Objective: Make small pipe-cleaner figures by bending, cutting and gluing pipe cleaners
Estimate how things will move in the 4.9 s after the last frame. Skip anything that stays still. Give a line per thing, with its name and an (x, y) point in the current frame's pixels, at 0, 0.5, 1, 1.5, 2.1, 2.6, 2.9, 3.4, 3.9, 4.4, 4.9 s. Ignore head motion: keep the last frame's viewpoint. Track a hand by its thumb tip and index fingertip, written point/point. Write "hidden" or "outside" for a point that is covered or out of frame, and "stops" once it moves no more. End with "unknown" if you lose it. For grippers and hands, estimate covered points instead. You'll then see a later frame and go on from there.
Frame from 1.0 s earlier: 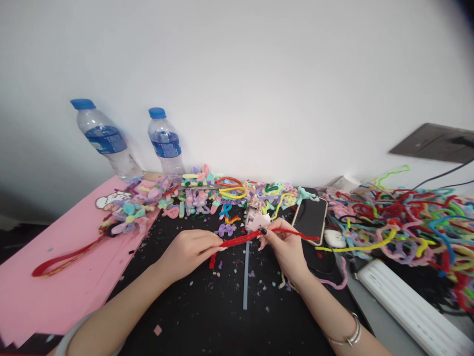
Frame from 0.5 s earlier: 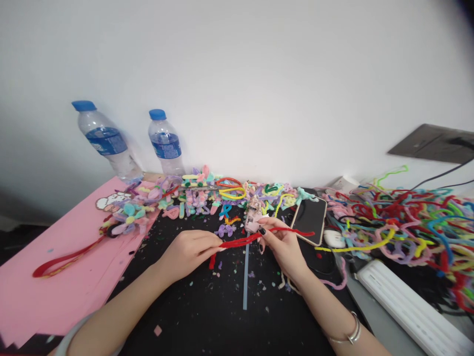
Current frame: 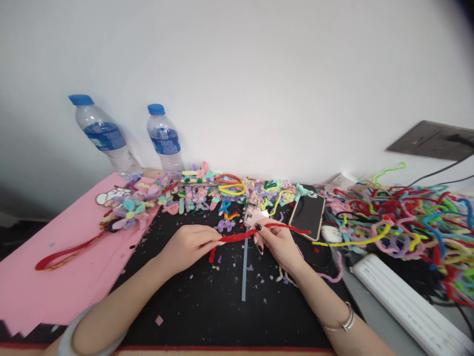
long red pipe cleaner: (254, 231) (252, 232) (251, 232) (251, 233) (250, 231) (249, 233) (246, 236) stops
left hand: (221, 241)/(222, 242) (220, 241)/(222, 242) (219, 239)/(220, 241) (218, 238)/(220, 240) (218, 233)/(218, 236) (222, 238)/(226, 226) (225, 240)/(230, 235) (225, 239)/(229, 237) (225, 240)/(229, 235) (226, 239)/(228, 227) (223, 236)/(229, 218)
right hand: (258, 226)/(255, 234) (256, 228)/(255, 229) (256, 227)/(256, 231) (256, 228)/(256, 233) (255, 230)/(254, 233) (254, 230)/(253, 232) stops

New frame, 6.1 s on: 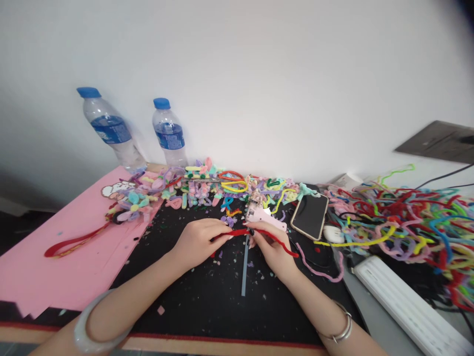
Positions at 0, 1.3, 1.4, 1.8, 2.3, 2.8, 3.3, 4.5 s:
long red pipe cleaner: (248, 231) (241, 237) (241, 237) (246, 231) (243, 219) (245, 219) (247, 230) (250, 230)
pink hot glue gun: (261, 216) (261, 216) (261, 216) (261, 216) (261, 215) (284, 203) (284, 208) (272, 220)
left hand: (231, 235)/(234, 231) (227, 229)/(229, 225) (227, 229)/(229, 225) (224, 226)/(226, 224) (216, 219)/(219, 215) (215, 220)/(219, 216) (219, 228)/(224, 224) (217, 229)/(222, 225)
right hand: (253, 231)/(246, 226) (245, 245)/(244, 246) (245, 245)/(244, 246) (255, 234)/(248, 224) (265, 225)/(266, 208) (277, 214)/(277, 210) (272, 216)/(270, 215) (265, 230)/(261, 236)

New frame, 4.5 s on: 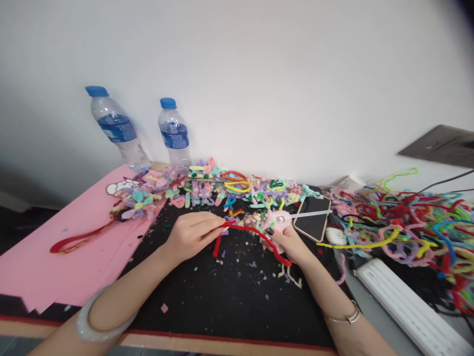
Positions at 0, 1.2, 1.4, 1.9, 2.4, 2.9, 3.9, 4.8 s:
long red pipe cleaner: (254, 230) (254, 241) (254, 241) (254, 239) (252, 239) (252, 243) (251, 244) (254, 239)
pink hot glue gun: (278, 221) (274, 225) (274, 225) (275, 223) (275, 223) (275, 223) (275, 223) (269, 209)
right hand: (268, 230)/(264, 236) (266, 231)/(266, 245) (266, 231)/(266, 245) (266, 231)/(267, 244) (267, 231)/(268, 244) (268, 231)/(269, 245) (268, 232)/(270, 244) (275, 220)/(278, 200)

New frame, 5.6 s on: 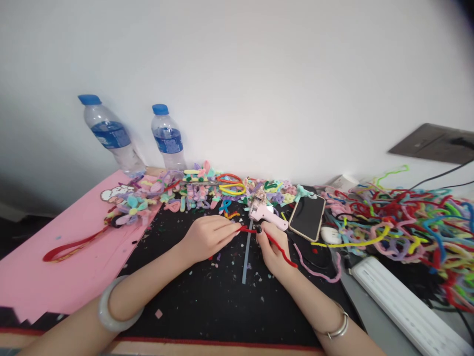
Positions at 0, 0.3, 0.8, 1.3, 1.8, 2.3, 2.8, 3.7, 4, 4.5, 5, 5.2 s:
right hand: (259, 230)/(264, 244) (257, 228)/(256, 238) (254, 230)/(250, 237) stops

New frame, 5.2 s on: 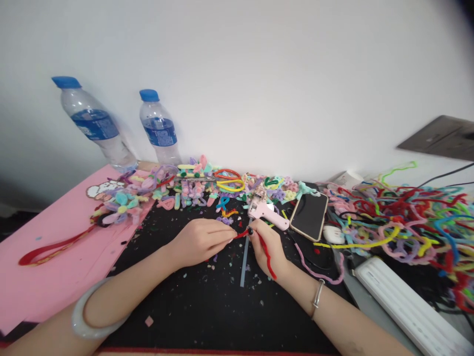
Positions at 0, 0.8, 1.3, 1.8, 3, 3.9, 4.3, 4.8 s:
long red pipe cleaner: (248, 232) (248, 236) (246, 232) (244, 230) (246, 226) (247, 220) stops
left hand: (227, 241)/(238, 238) (228, 240)/(238, 236) (226, 233)/(232, 228) (228, 230)/(230, 226) (226, 226)/(228, 220) (222, 222)/(224, 217) (219, 218)/(222, 217) (219, 216)/(223, 214)
right hand: (252, 232)/(247, 238) (250, 232)/(249, 242) (252, 230)/(250, 239) (250, 231)/(244, 234) (254, 227)/(247, 230) (257, 224)/(249, 223) (259, 221)/(250, 221) (261, 220)/(253, 220)

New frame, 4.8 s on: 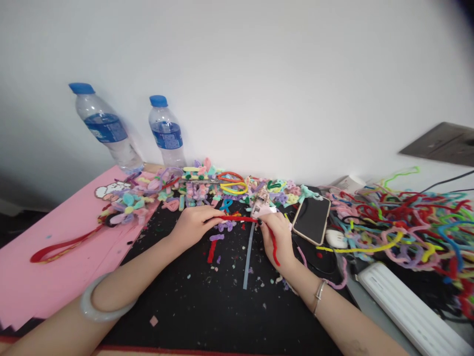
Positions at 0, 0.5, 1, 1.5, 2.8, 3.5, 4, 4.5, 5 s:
long red pipe cleaner: (252, 220) (250, 222) (250, 226) (247, 229) (242, 235) (242, 235) (241, 236) (242, 236) (244, 232)
left hand: (223, 218)/(226, 216) (225, 222)/(229, 217) (227, 225)/(229, 221) (228, 228)/(231, 227) (233, 238)/(237, 232) (232, 236)/(237, 235) (232, 236)/(237, 236) (232, 236)/(237, 235) (231, 231)/(234, 229)
right hand: (264, 222)/(256, 223) (262, 224)/(254, 225) (258, 227)/(251, 230) (255, 231)/(248, 233) (249, 237)/(241, 237) (249, 238)/(240, 237) (249, 237)/(240, 237) (248, 237)/(241, 237) (251, 235)/(244, 236)

